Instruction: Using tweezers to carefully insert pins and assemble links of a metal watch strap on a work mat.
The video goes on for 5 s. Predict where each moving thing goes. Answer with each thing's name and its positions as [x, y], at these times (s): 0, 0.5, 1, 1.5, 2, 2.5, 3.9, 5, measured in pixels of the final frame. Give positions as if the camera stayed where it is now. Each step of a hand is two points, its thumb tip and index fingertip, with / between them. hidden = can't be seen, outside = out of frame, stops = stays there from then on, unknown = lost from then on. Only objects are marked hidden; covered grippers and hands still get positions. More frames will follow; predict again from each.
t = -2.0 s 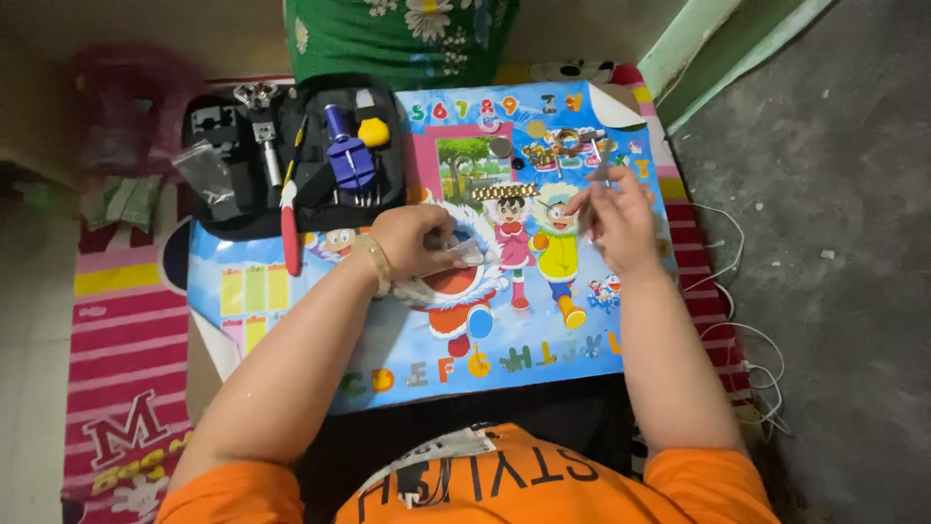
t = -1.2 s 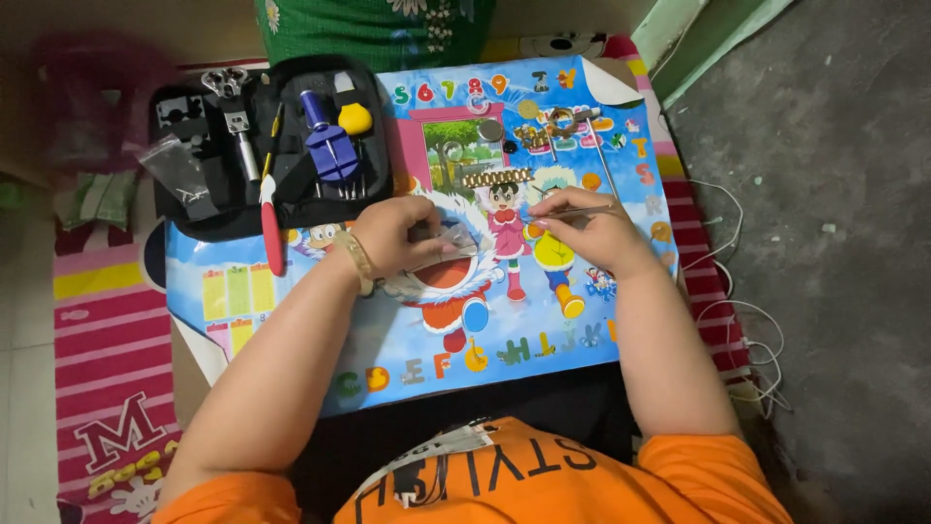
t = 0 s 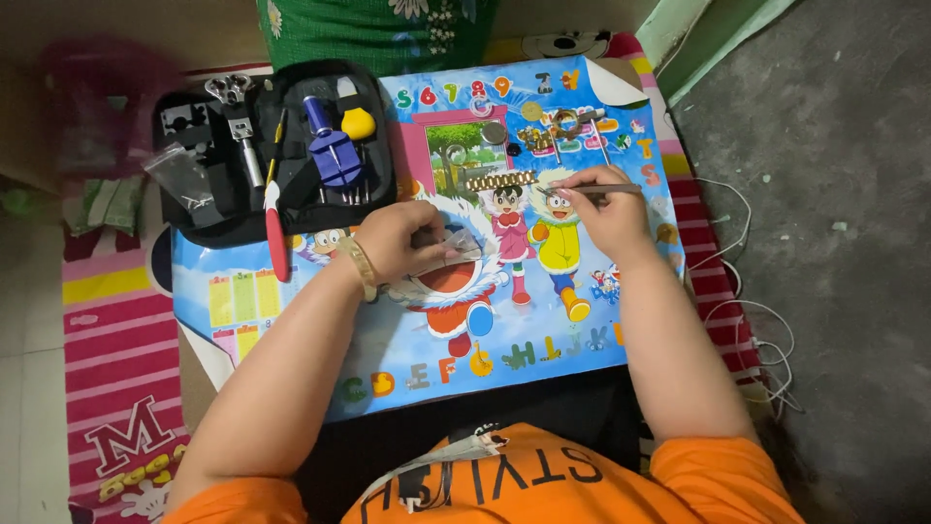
metal tweezers: [594, 189] [605, 183] [608, 183] [608, 181] [612, 179] [612, 178] [541, 212] [534, 224]
small clear plastic bag: [457, 246] [455, 247] [457, 246] [457, 246] [459, 247] [459, 246] [453, 213] [459, 229]
left hand: [450, 254]/[435, 242] [449, 255]/[435, 242] [449, 255]/[434, 240] [448, 255]/[435, 243] [449, 255]/[435, 242] [449, 254]/[437, 243] [444, 229]/[430, 223] [453, 240]/[454, 219]
right hand: [565, 190]/[566, 186] [571, 182]/[573, 176] [574, 187]/[573, 176] [573, 184]/[575, 174] [574, 177]/[578, 170] [574, 176]/[580, 172] [505, 218]/[499, 202] [495, 227]/[489, 220]

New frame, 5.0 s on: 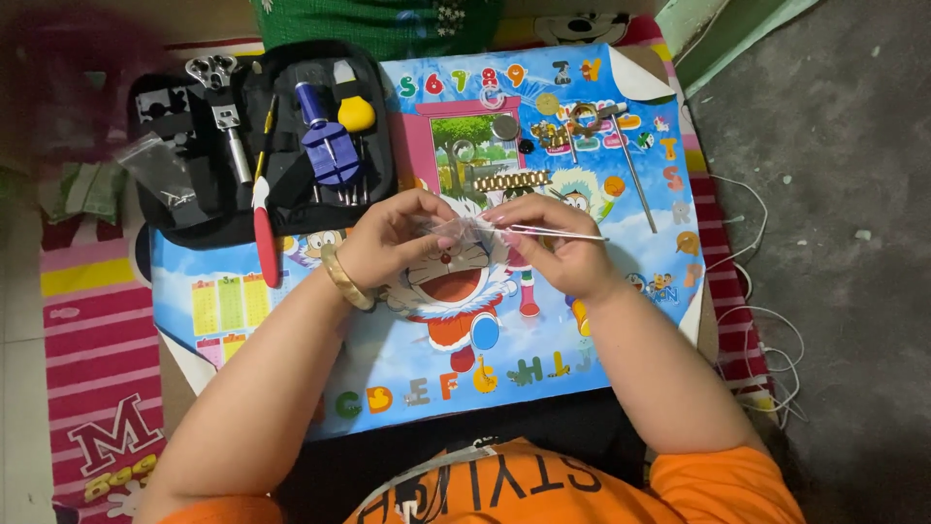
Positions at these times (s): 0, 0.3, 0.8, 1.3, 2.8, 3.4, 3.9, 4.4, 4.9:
metal tweezers: [547, 231] [553, 211] [544, 232] [535, 232] stops
small clear plastic bag: [463, 233] [449, 225] [425, 204] [428, 207] [436, 210] [448, 243] [463, 255] [457, 254] [468, 244]
left hand: [456, 243]/[458, 220] [446, 237]/[448, 212] [432, 207]/[427, 187] [430, 213]/[429, 195] [429, 201]/[435, 194] [447, 238]/[454, 233] [458, 260]/[465, 243] [441, 261]/[429, 243] [435, 235]/[438, 237]
right hand: [504, 234]/[497, 227] [516, 217]/[512, 210] [519, 239]/[504, 229] [520, 237]/[502, 232] [512, 233]/[497, 230] stops

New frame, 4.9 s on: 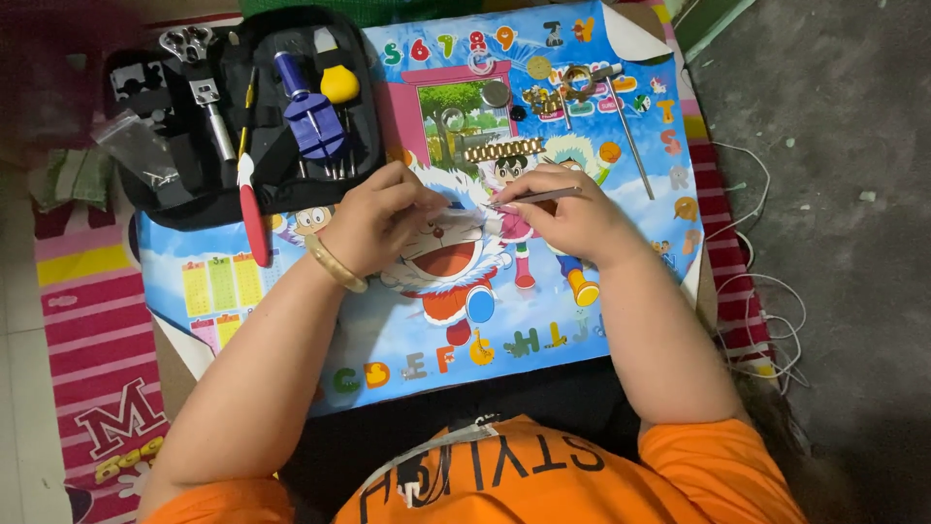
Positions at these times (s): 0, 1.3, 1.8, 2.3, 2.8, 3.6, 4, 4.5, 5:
metal tweezers: [535, 198] [534, 196] [534, 194] [533, 196] [533, 194] [617, 137] [615, 140] [553, 193] [546, 195]
small clear plastic bag: [463, 218] [449, 280] [462, 263] [476, 277] [461, 254] [455, 224] stops
left hand: [428, 210]/[432, 211] [441, 295]/[436, 271] [458, 273]/[448, 256] [479, 293]/[460, 282] [467, 250]/[449, 244] [446, 238]/[423, 229] stops
right hand: [512, 202]/[496, 199] [510, 201]/[497, 200] [511, 199]/[496, 196] [508, 201]/[495, 197] [514, 197]/[499, 194] [581, 146]/[586, 135] [582, 149]/[584, 142] [519, 202]/[510, 191] [518, 203]/[506, 201]

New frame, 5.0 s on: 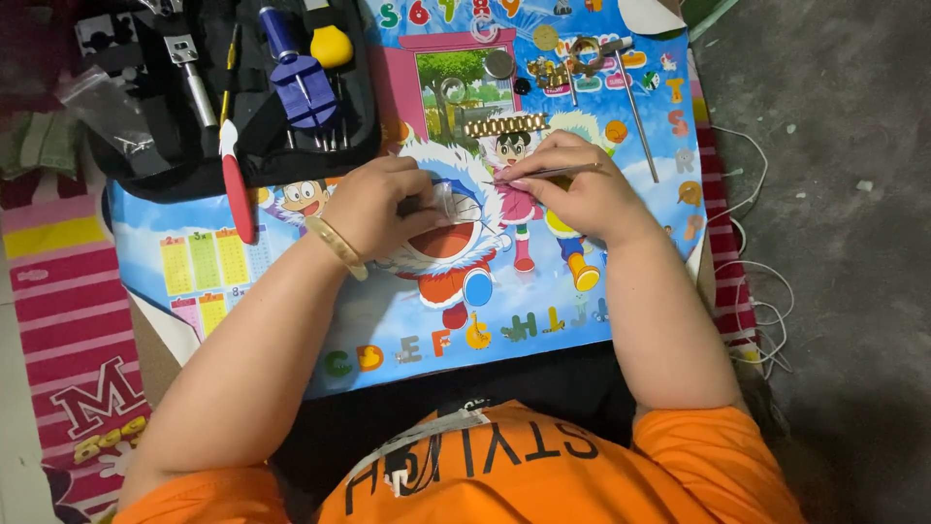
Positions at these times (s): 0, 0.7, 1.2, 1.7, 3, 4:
metal tweezers: [550, 173] [609, 126] [609, 130] [601, 133] [539, 219] [605, 130]
right hand: [519, 181]/[507, 178] [585, 134]/[575, 125] [580, 132]/[568, 125] [576, 138]/[566, 129] [509, 231]/[500, 226] [583, 131]/[571, 129]

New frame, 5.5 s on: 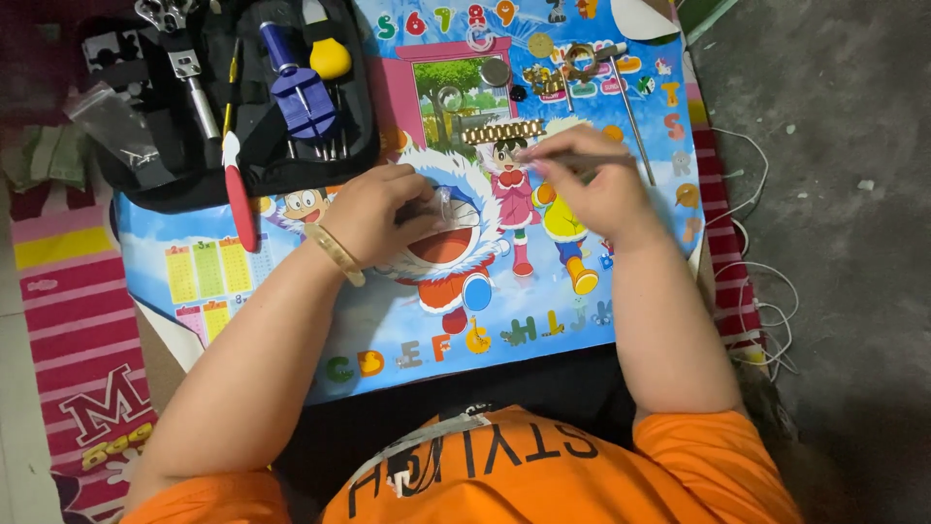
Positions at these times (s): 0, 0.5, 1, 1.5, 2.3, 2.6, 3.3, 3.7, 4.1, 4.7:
metal tweezers: [575, 159] [517, 205] [517, 205] [504, 210] [570, 165] [592, 142] [613, 127] [602, 129] [616, 125] [610, 130]
right hand: [533, 162]/[526, 158] [480, 215]/[472, 207] [480, 212]/[475, 205] [474, 217]/[467, 211] [536, 164]/[526, 160] [556, 146]/[559, 140] [570, 133]/[595, 107] [566, 132]/[582, 115] [585, 133]/[587, 118] [576, 137]/[578, 125]

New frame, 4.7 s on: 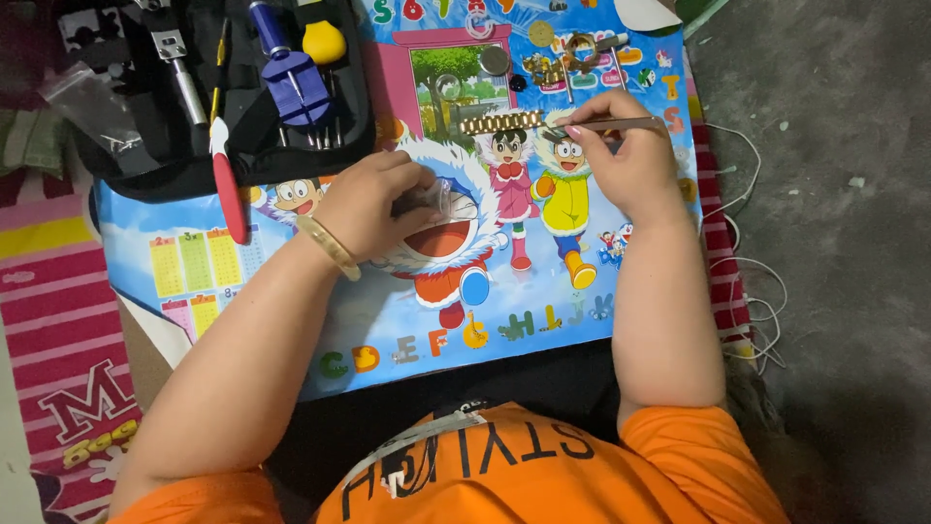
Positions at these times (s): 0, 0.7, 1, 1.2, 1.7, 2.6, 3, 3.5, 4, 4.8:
metal tweezers: [611, 124] [583, 141] [571, 144] [562, 142] [570, 142] [587, 137] [565, 163] [503, 203] stops
right hand: [575, 131]/[579, 118] [547, 142]/[546, 139] [540, 146]/[536, 142] [534, 149]/[532, 144] [536, 145]/[535, 139] [547, 133]/[550, 130] [515, 160]/[520, 156] [469, 215]/[465, 207] stops

